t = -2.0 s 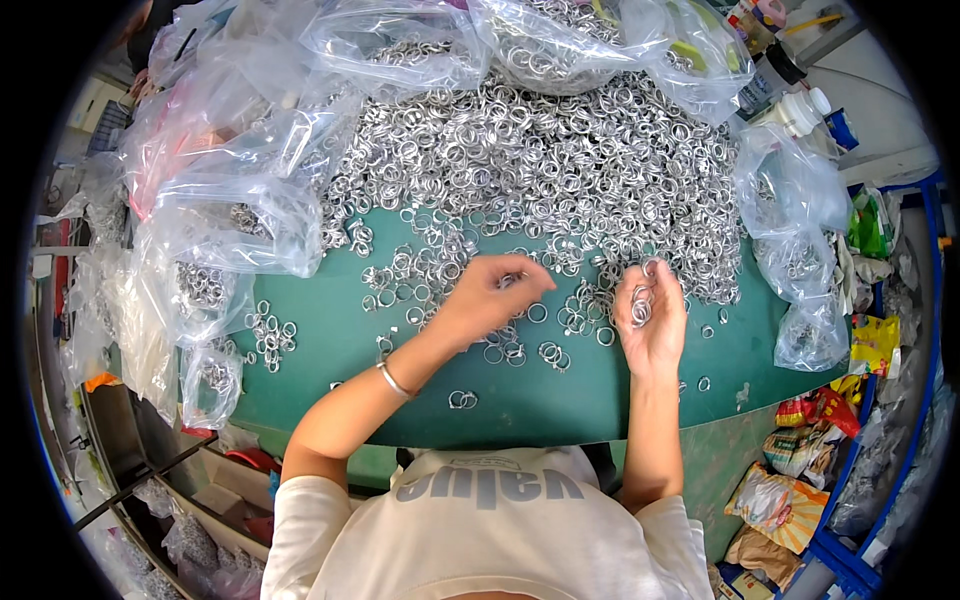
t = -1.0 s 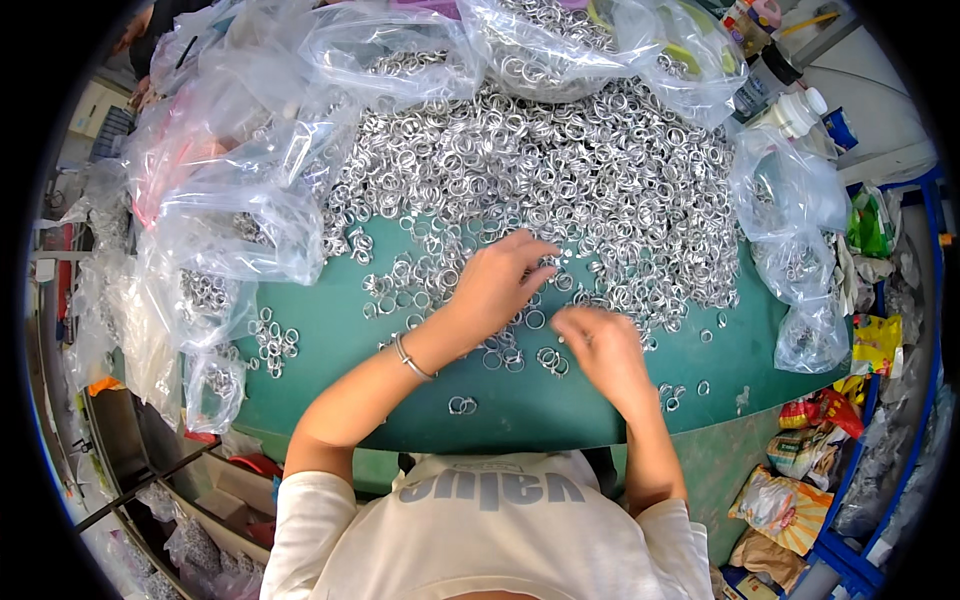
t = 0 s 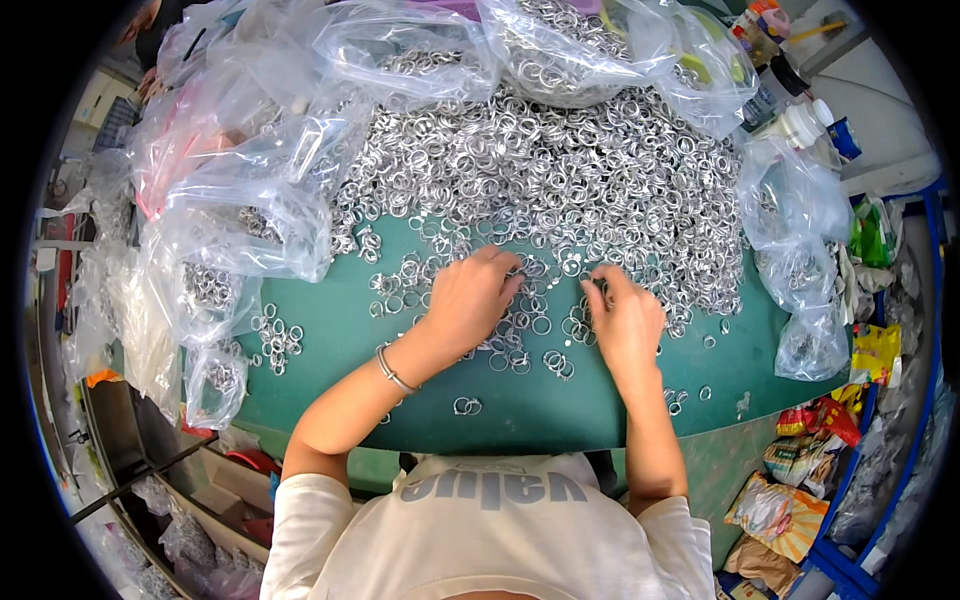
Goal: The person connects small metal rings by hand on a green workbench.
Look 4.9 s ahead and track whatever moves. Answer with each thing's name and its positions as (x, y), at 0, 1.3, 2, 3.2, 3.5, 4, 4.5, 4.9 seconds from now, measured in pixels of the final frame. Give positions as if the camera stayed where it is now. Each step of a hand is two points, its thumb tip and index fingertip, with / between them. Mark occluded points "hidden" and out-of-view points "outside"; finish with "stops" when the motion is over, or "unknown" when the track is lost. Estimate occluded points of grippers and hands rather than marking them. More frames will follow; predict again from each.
handful of silver rings: (602, 288) (596, 314) hidden (510, 403) (498, 391) (262, 365) hidden hidden
small bunch of silver rings: (514, 270) hidden (470, 268) hidden hidden hidden hidden hidden
left hand: (516, 280)/(515, 267) (493, 252)/(495, 242) (502, 274)/(495, 273) (505, 361)/(538, 368) (494, 346)/(514, 366) (245, 367)/(256, 351) (262, 346)/(263, 326) (389, 323)/(384, 297)
right hand: (590, 282)/(602, 275) (570, 314)/(578, 300) (636, 271)/(624, 285) (490, 410)/(491, 393) (519, 381)/(512, 381) (509, 361)/(503, 360) (531, 344)/(525, 341) (475, 306)/(465, 258)

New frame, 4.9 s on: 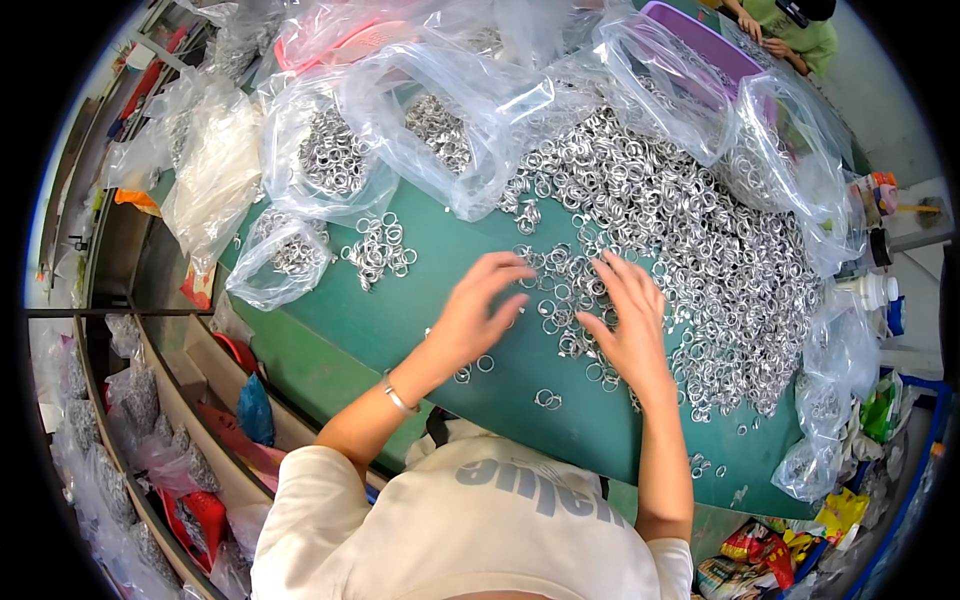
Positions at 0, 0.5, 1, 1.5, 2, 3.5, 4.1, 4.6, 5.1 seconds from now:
small bunch of silver rings: hidden hidden hidden hidden hidden hidden hidden (656, 375) (491, 358)
left hand: (511, 294)/(523, 269) (553, 271)/(563, 257) (569, 369)/(596, 338) (584, 337)/(614, 317) (611, 362)/(651, 342) (663, 346)/(676, 342) (650, 375)/(671, 365) (663, 386)/(664, 390) (505, 328)/(509, 338)
right hand: (590, 316)/(605, 272) (646, 338)/(649, 323) (595, 385)/(605, 347) (642, 389)/(674, 364) (611, 382)/(641, 355) (707, 375)/(714, 376) (680, 416)/(690, 409) (678, 422)/(683, 419) (577, 405)/(574, 387)

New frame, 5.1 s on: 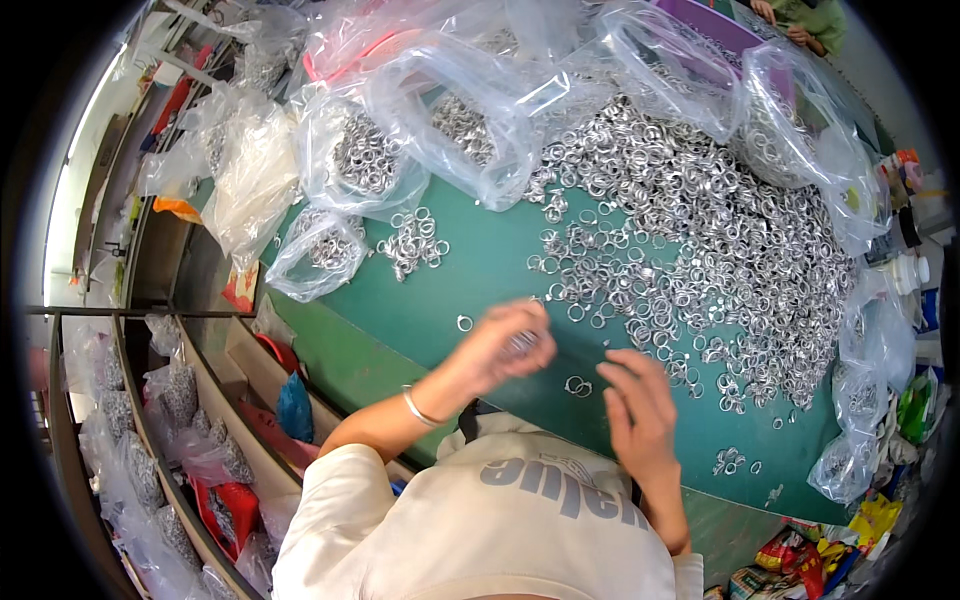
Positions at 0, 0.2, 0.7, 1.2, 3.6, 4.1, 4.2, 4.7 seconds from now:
small bunch of silver rings: (521, 343) (410, 253) hidden hidden hidden hidden hidden hidden
wide silver ring: hidden hidden hidden hidden hidden (668, 317) (665, 322) (677, 357)
left hand: (534, 313)/(538, 323) (421, 252)/(422, 236) (531, 307)/(542, 285) (618, 336)/(633, 323) (596, 323)/(619, 300) (655, 342)/(674, 307) (655, 342)/(672, 313) (660, 366)/(683, 340)
right hand: (605, 390)/(602, 371) (639, 387)/(640, 372) (642, 359)/(650, 341) (672, 352)/(689, 343) (662, 295)/(667, 286) (680, 316)/(664, 311) (678, 318)/(661, 314) (668, 368)/(676, 357)

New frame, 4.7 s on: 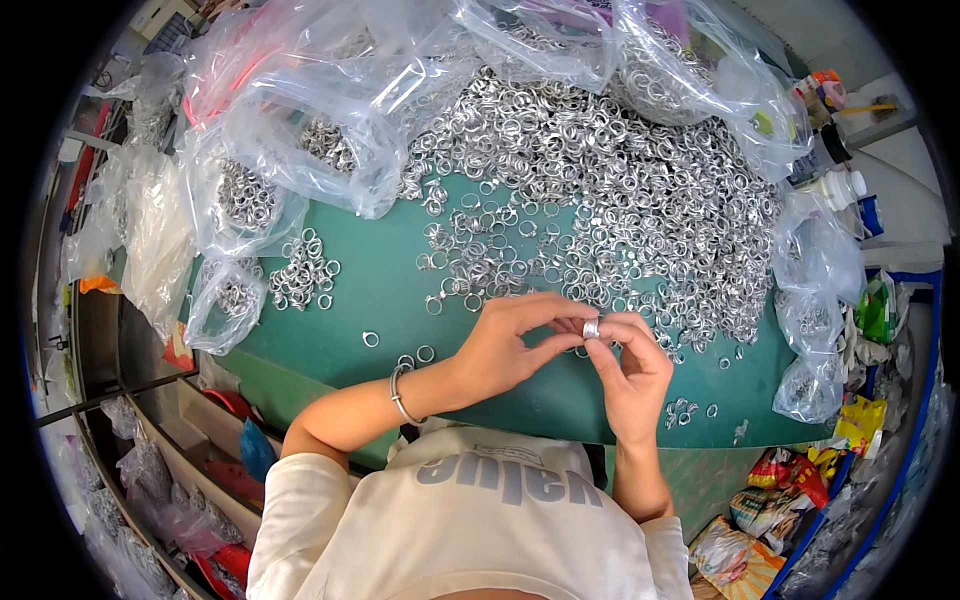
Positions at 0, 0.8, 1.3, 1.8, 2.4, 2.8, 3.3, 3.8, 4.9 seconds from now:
silver ring: hidden hidden hidden hidden hidden hidden (507, 257) (494, 247) (547, 381)
left hand: (574, 341)/(593, 311) (587, 353)/(605, 308) outside (441, 283)/(447, 241) (493, 302)/(503, 270) (444, 276)/(455, 249) (451, 283)/(451, 255) (464, 257)/(467, 241) (501, 399)/(514, 360)
right hand: (583, 342)/(590, 329) (594, 358)/(619, 334) (590, 342)/(591, 324) (550, 343)/(553, 315) (551, 287)/(556, 259) (555, 275)/(559, 252) (526, 261)/(524, 251) (514, 260)/(513, 248) (567, 388)/(566, 373)

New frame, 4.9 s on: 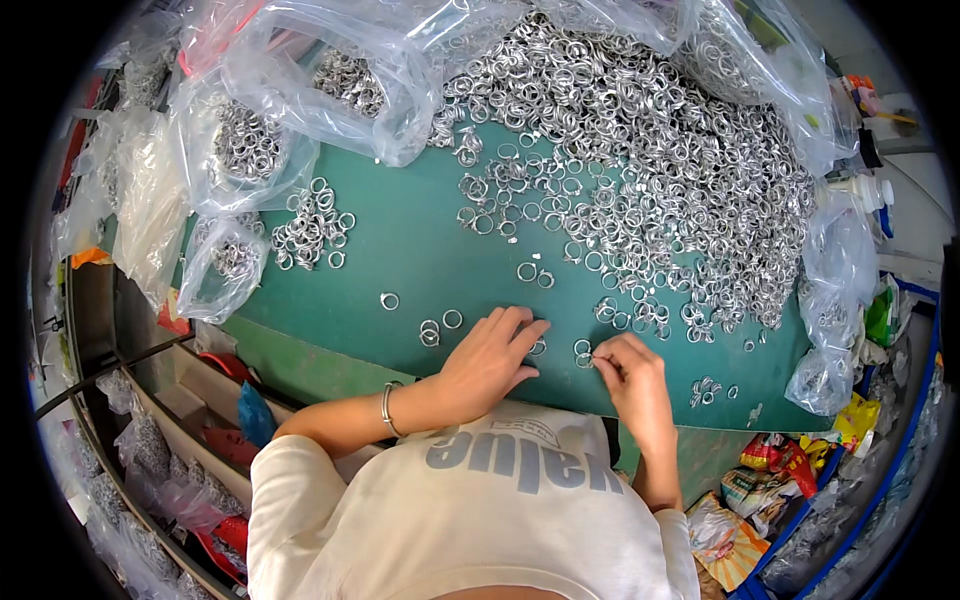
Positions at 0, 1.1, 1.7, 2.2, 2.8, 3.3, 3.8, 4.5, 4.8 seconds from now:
silver ring with a knob: (390, 301) hidden hidden hidden (326, 305) (320, 312) (313, 311) (307, 313) (304, 314)
small cluster of silver rings: (438, 327) (438, 327) (381, 307) (391, 303) (390, 311) (415, 320) (421, 325) stops
small pile of silver rings: (312, 226) (312, 226) (312, 226) (312, 226) (312, 226) (312, 226) (312, 226) (323, 221) (335, 194)
silver ring: (583, 354) hidden hidden (615, 368) (615, 368) (615, 368) hidden hidden hidden
left hand: (529, 369)/(546, 328) (426, 321)/(402, 291) (394, 304)/(377, 276) (388, 302)/(383, 284) (333, 307)/(326, 295) (339, 313)/(325, 296) (329, 313)/(314, 297) (320, 232)/(286, 222) (350, 198)/(307, 187)
right hand: (597, 360)/(598, 344) (560, 324)/(564, 297) (550, 290)/(554, 261) (467, 307)/(456, 295) (406, 318)/(399, 283) (433, 341)/(419, 317) (494, 296)/(492, 270) (496, 311)/(492, 288) (498, 308)/(492, 288)

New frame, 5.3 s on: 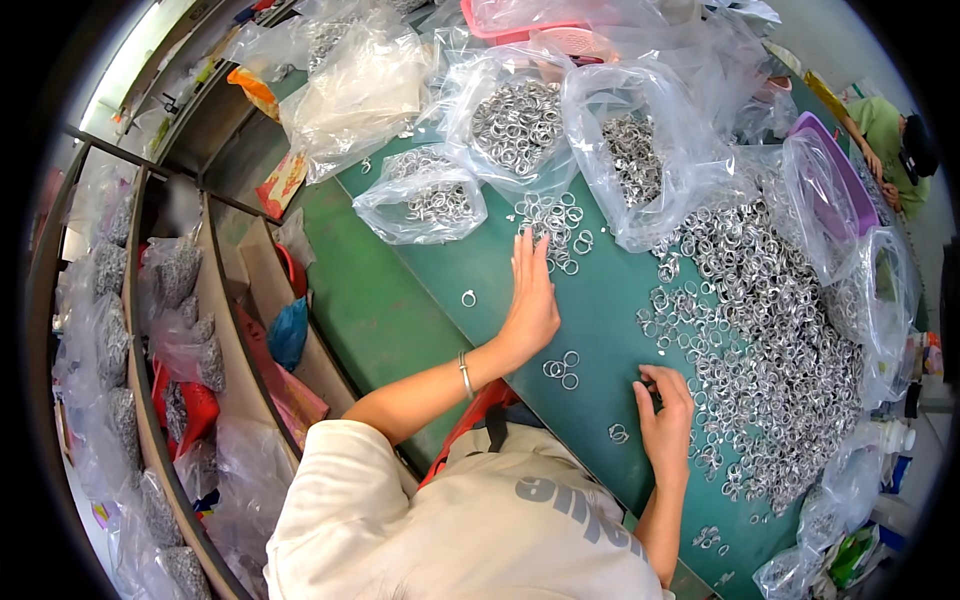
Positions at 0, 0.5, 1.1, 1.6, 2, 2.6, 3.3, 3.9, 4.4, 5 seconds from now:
silver ring: hidden hidden hidden (681, 291) (683, 290) (642, 315) (621, 348) (628, 383) hidden hidden
silver ring: hidden hidden hidden hidden hidden hidden hidden (659, 400) (631, 401) (621, 432)
left hand: (544, 291)/(543, 236) (597, 313)/(622, 279) (627, 345)/(640, 327) (655, 315)/(674, 299) (661, 315)/(676, 301) (640, 311)/(645, 308) (621, 354)/(635, 345) (623, 381)/(638, 372) (577, 354)/(600, 340) (565, 387)/(586, 365)
right hand: (636, 387)/(642, 372) (651, 341)/(669, 312) (674, 356)/(689, 336) (676, 340)/(693, 315) (706, 345)/(713, 337) (681, 339)/(691, 337) (691, 385)/(703, 374) (657, 406)/(667, 402) (626, 415)/(636, 407) (629, 449)/(632, 423)

